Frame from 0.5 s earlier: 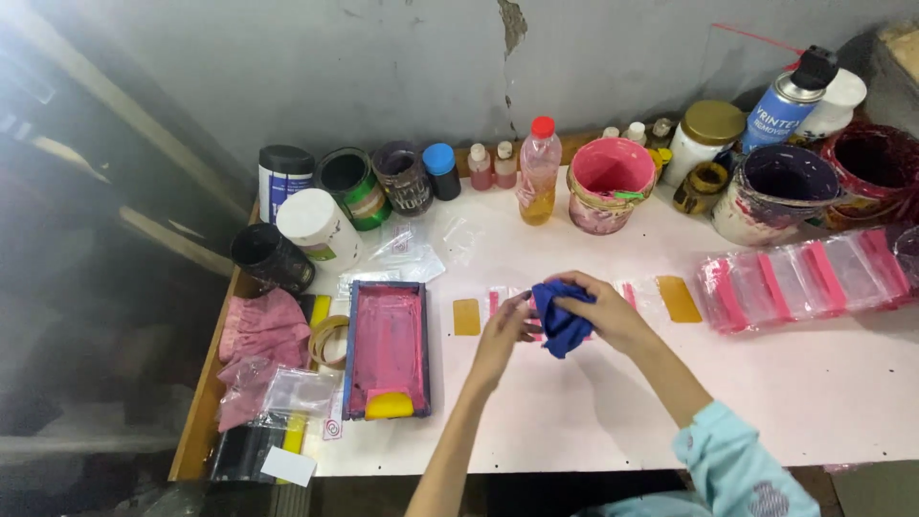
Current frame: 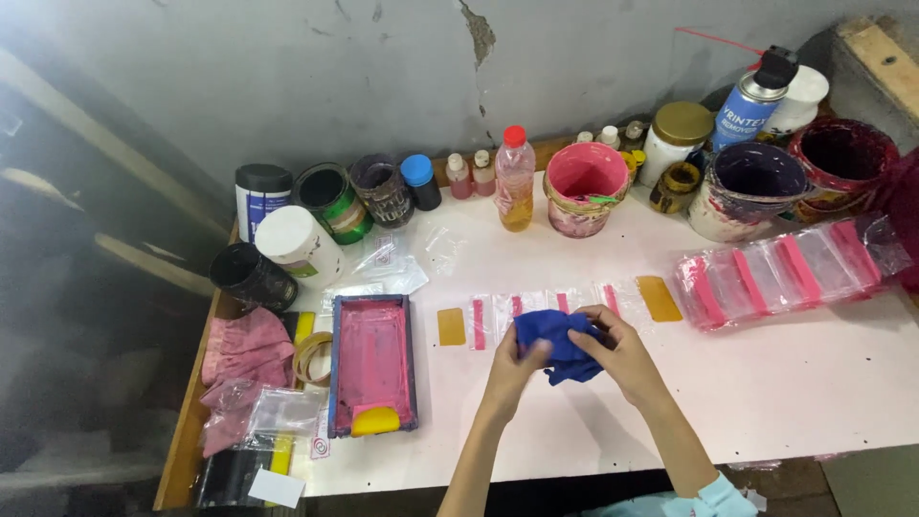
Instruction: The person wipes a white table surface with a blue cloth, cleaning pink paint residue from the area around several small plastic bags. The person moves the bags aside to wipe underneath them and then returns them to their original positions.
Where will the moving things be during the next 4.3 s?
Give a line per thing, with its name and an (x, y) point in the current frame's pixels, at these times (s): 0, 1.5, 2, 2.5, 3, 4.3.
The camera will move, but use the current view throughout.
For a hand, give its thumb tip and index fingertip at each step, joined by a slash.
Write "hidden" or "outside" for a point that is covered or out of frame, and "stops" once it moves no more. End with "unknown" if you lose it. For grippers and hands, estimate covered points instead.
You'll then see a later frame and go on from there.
blue cloth: (557, 345) (580, 376) (572, 393) (589, 373) (634, 388) (527, 396)
left hand: (548, 340)/(537, 312) (580, 383)/(553, 330) (562, 376)/(558, 380) (592, 356)/(589, 351) (611, 376)/(616, 349) (512, 383)/(484, 341)
right hand: (571, 331)/(571, 315) (593, 343)/(580, 352) (620, 349)/(608, 321) (634, 360)/(636, 298) (672, 312)/(669, 297) (560, 407)/(547, 382)

